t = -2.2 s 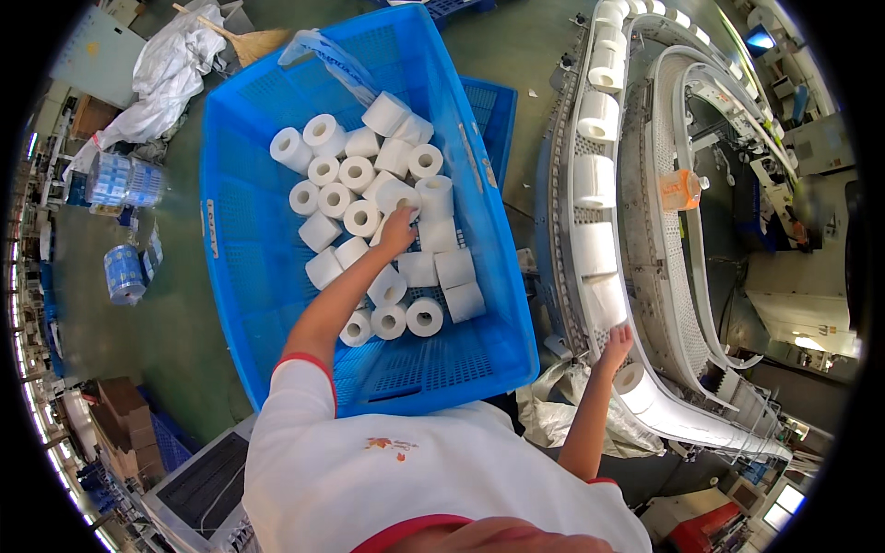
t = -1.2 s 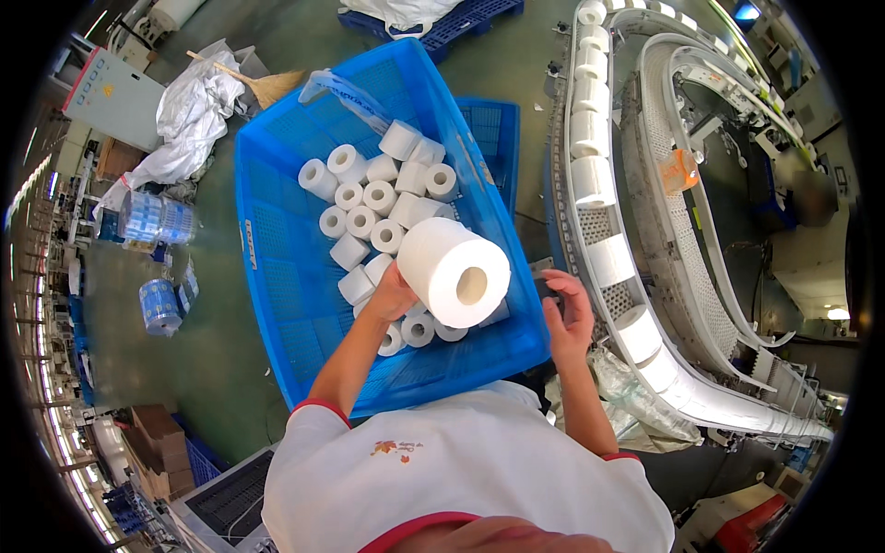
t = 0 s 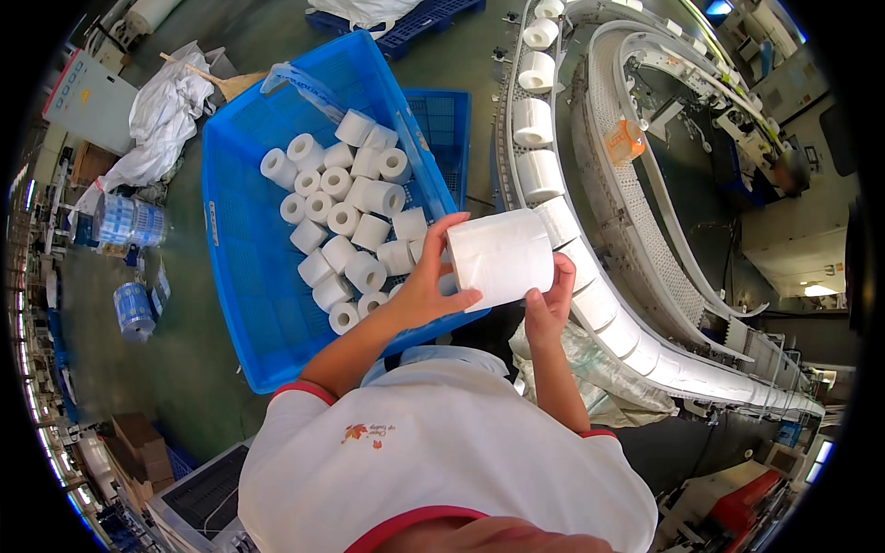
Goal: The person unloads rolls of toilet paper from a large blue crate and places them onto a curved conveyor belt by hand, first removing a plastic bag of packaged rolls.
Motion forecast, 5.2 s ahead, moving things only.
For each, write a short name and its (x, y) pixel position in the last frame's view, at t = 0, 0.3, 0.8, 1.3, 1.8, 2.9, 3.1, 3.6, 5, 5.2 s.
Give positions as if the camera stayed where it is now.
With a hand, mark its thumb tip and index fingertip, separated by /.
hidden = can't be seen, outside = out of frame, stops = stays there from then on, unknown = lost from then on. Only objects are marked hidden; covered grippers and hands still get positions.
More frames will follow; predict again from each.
white toilet paper roll: (501, 257) (483, 261) (569, 202) (551, 90) (529, 104) hidden hidden hidden hidden hidden
white toilet paper roll: (386, 199) (386, 199) (386, 199) (386, 199) (386, 199) (387, 196) (386, 191) (376, 203) (466, 267) (509, 286)
left hand: (481, 300)/(464, 218) (465, 307)/(458, 244) (447, 309)/(452, 276) (401, 297)/(394, 270) (391, 293)/(383, 270) (395, 203)/(374, 191) (373, 201)/(378, 198) (368, 217)/(409, 214) (456, 317)/(436, 224) (483, 334)/(490, 246)
right hand: (531, 292)/(549, 254) (545, 270)/(536, 237) (589, 203)/(595, 180) (552, 82)/(551, 66) (526, 83)/(523, 80) (595, 261)/(598, 249) (572, 258)/(573, 245) (416, 221)/(435, 161) (475, 314)/(509, 230) (505, 318)/(510, 275)

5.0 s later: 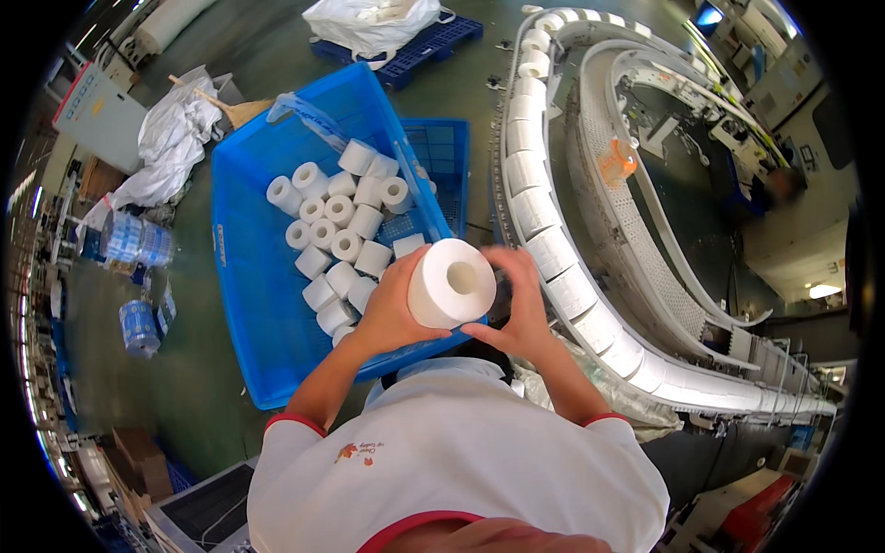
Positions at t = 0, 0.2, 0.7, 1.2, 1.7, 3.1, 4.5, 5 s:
white toilet paper roll: (452, 283) (492, 302) (592, 335) (611, 314) (566, 287) hidden hidden hidden
white toilet paper roll: (283, 194) (283, 194) (283, 194) (283, 194) (283, 194) (285, 195) (502, 238) (556, 310)
white toilet paper roll: (310, 181) (310, 181) (310, 181) (310, 181) (310, 181) (310, 180) (570, 297) (625, 300)
left hand: (449, 334)/(428, 246) (476, 350)/(481, 266) (540, 295)/(573, 260) (537, 288)/(569, 265) (539, 282)/(571, 258) (314, 178)/(294, 181) (477, 244)/(515, 253) (508, 287)/(529, 274)
right hand: (465, 330)/(495, 249) (496, 334)/(499, 293) (622, 351)/(611, 339) (632, 330)/(626, 317) (574, 300)/(584, 292) (569, 366)/(581, 346) (580, 288)/(596, 243) (653, 303)/(641, 286)

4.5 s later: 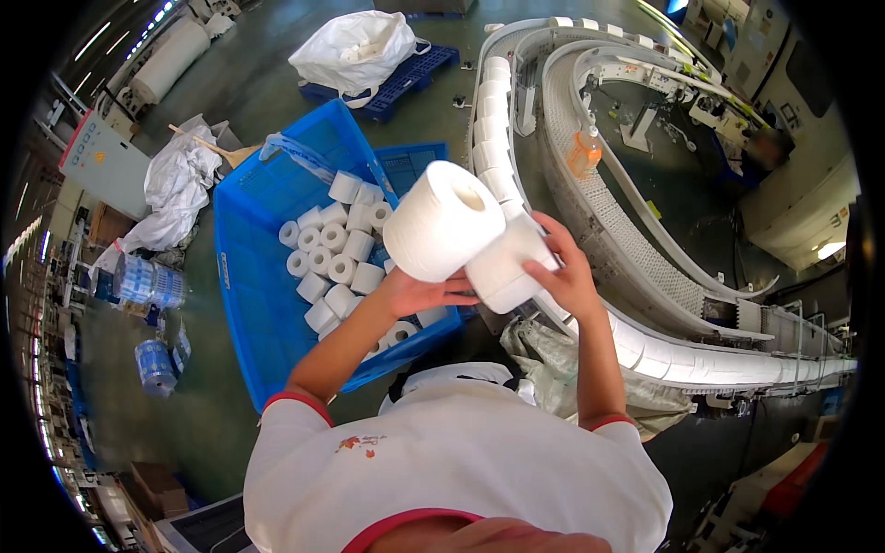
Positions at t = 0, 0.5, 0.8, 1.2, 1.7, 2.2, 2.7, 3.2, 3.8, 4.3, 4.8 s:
white toilet paper roll: (442, 221) (513, 285) (520, 303) (556, 281) (594, 337) (633, 335) (572, 282) (575, 281) hidden hidden hidden
white toilet paper roll: (510, 264) (597, 278) (630, 302) (629, 320) (611, 318) (594, 316) hidden hidden hidden hidden hidden
left hand: (430, 235)/(470, 241) (469, 274)/(483, 257) (503, 291)/(517, 277) (532, 274)/(544, 266) (557, 318)/(551, 328) (528, 297)/(560, 271) (510, 270)/(541, 246) (508, 267)/(540, 244) (450, 222)/(455, 208) (349, 203)/(346, 211) (342, 200)/(348, 198)
right hand: (532, 262)/(541, 219) (631, 279)/(615, 264) (643, 304)/(631, 287) (649, 341)/(650, 325) (590, 357)/(598, 342) (628, 352)/(624, 338) (580, 298)/(573, 290) (581, 303)/(574, 303) (589, 319)/(593, 317) (563, 333)/(567, 321) (539, 313)/(541, 301)

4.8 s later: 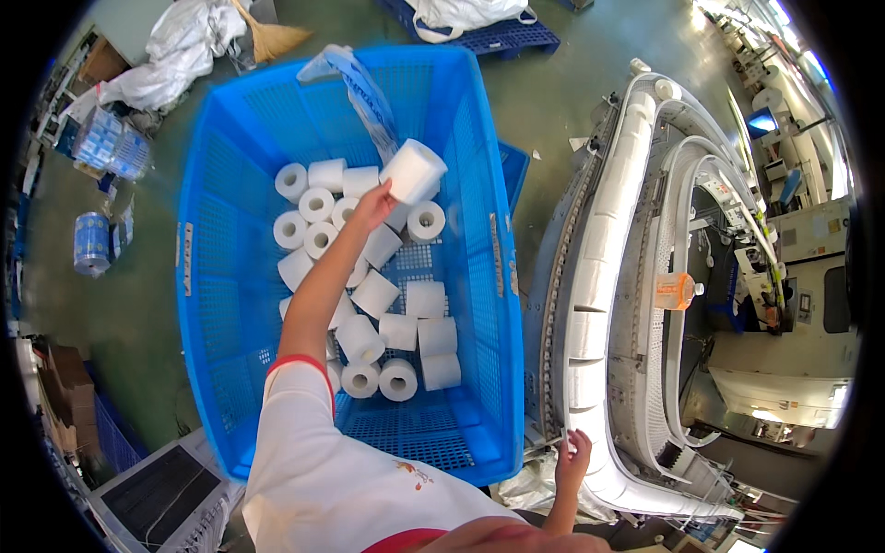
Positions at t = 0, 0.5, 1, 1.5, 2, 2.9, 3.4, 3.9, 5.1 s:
white toilet paper roll: (413, 171) (553, 400) (585, 463) (604, 449) (596, 375) hidden hidden hidden hidden
white toilet paper roll: (290, 229) (290, 229) (290, 229) (290, 229) (290, 229) (290, 229) (293, 229) (306, 212) (414, 335)
white toilet paper roll: (321, 241) (321, 241) (321, 241) (321, 241) (321, 241) (321, 241) (326, 238) (339, 227) (508, 407)
left hand: (388, 181)/(395, 178) (507, 360)/(525, 328) (565, 381)/(579, 376) (551, 352)/(591, 356) (586, 315)/(594, 318) (323, 248)/(314, 222) (321, 236)/(312, 200) (322, 235)/(310, 204) (431, 398)/(498, 384)
right hand: (563, 445)/(570, 433) (539, 449)/(572, 437) (594, 472)/(602, 458) (611, 466)/(609, 448) (601, 388)/(611, 383) (576, 428)/(600, 417) (564, 440)/(595, 427) (560, 434)/(585, 417) (579, 439)/(607, 419)

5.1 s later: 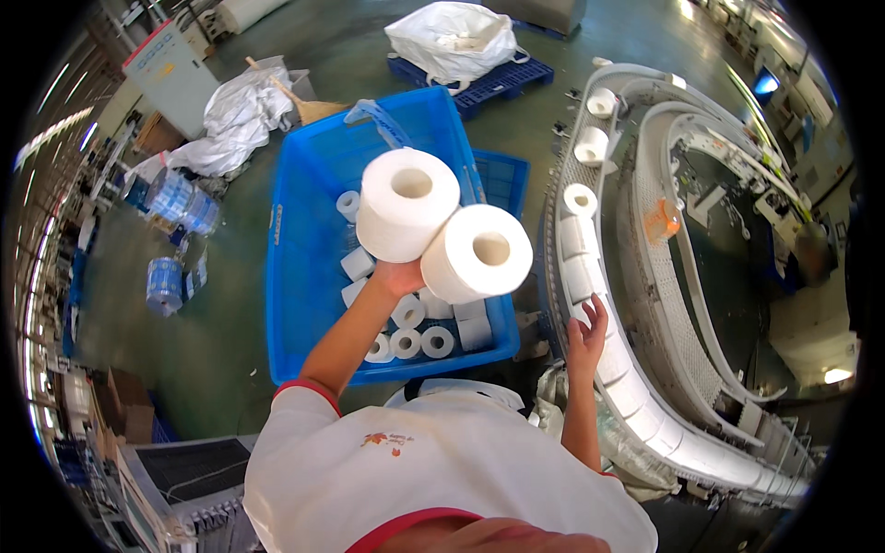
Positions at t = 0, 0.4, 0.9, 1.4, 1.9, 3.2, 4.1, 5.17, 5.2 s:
white toilet paper roll: (407, 205) (408, 229) (350, 274) (356, 254) (357, 274) stops
white toilet paper roll: (477, 254) (475, 278) (378, 248) (415, 207) stops
pair of white toilet paper rolls: hidden hidden (363, 310) (363, 310) (369, 317) (401, 250) (530, 338) (601, 305) (599, 305)
left hand: (407, 212)/(448, 210) (407, 224)/(443, 215) (361, 249)/(356, 247) (359, 274)/(351, 270) (364, 309)/(358, 318) (363, 253)/(386, 254) (478, 360)/(502, 321) (472, 314)/(486, 313) (472, 315)/(486, 315)
right hand: (575, 322)/(595, 298) (553, 306)/(567, 276) (567, 337)/(577, 313) (552, 341)/(563, 318) (553, 363)/(563, 342) (608, 345)/(624, 344) (548, 347)/(553, 293) (605, 314)/(609, 305) (604, 315)/(607, 307)

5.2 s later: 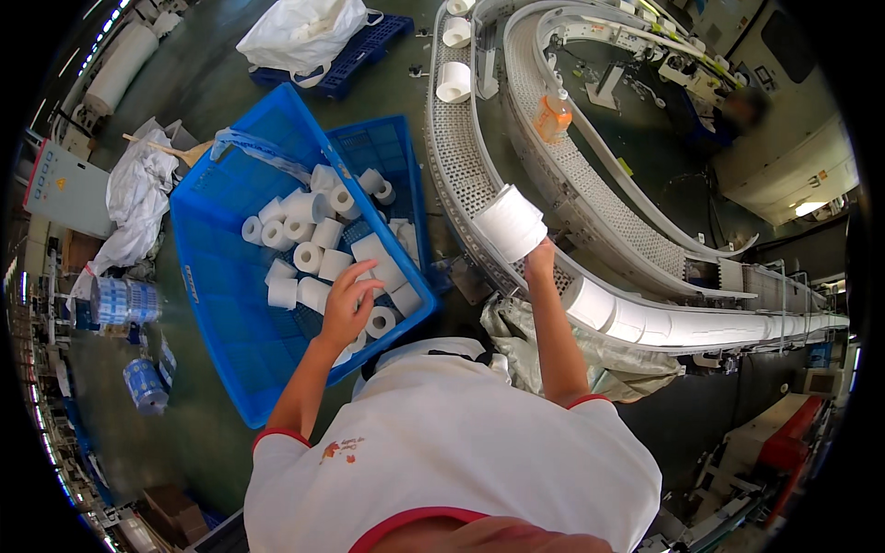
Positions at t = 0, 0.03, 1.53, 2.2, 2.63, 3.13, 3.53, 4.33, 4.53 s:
pair of white toilet paper rolls: (509, 224) (507, 226) (556, 255) (524, 303) hidden hidden hidden hidden hidden
white toilet paper roll: hidden hidden (356, 313) (333, 262) (346, 265) (310, 306) (318, 301) (349, 311) (349, 311)
left hand: (371, 292)/(382, 286) (372, 293)/(383, 287) (343, 302)/(348, 318) (297, 256)/(335, 247) (310, 264)/(354, 254) (295, 291)/(313, 292) (305, 288)/(314, 300) (336, 347)/(332, 343) (311, 315)/(305, 307)
right hand: (523, 230)/(523, 220) (522, 231)/(522, 222) (571, 299)/(580, 288) (394, 255)/(391, 220) (386, 253)/(383, 224) (473, 260)/(475, 240) (469, 267)/(472, 249) (480, 281)/(486, 264) (485, 279)/(492, 262)

